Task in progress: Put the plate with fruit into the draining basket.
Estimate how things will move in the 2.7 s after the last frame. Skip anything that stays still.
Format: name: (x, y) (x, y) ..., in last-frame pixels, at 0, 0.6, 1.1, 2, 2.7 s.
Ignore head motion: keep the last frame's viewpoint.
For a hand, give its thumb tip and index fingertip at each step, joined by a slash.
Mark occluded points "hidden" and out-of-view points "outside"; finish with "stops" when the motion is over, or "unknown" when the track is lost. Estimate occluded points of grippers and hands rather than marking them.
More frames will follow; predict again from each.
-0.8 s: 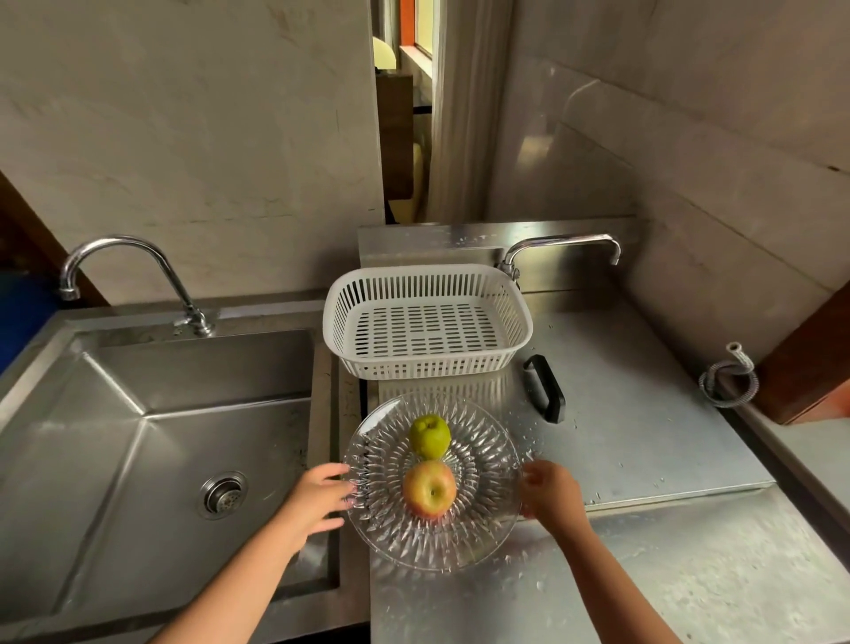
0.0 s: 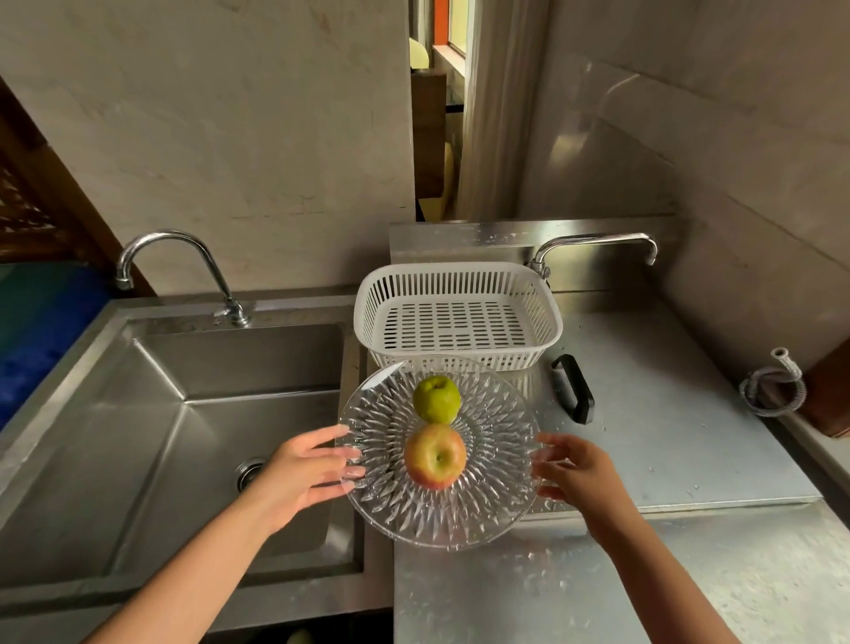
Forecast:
clear glass plate with two apples: (442, 451) (456, 321) (458, 304) (451, 310) (451, 312)
left hand: (351, 460)/(353, 427) (375, 329)/(373, 305) (392, 310)/(394, 296) (392, 319)/(391, 302) (396, 317)/(388, 308)
right hand: (536, 466)/(530, 440) (540, 330)/(534, 309) (531, 316)/(525, 302) (520, 320)/(518, 310) (516, 317)/(519, 311)

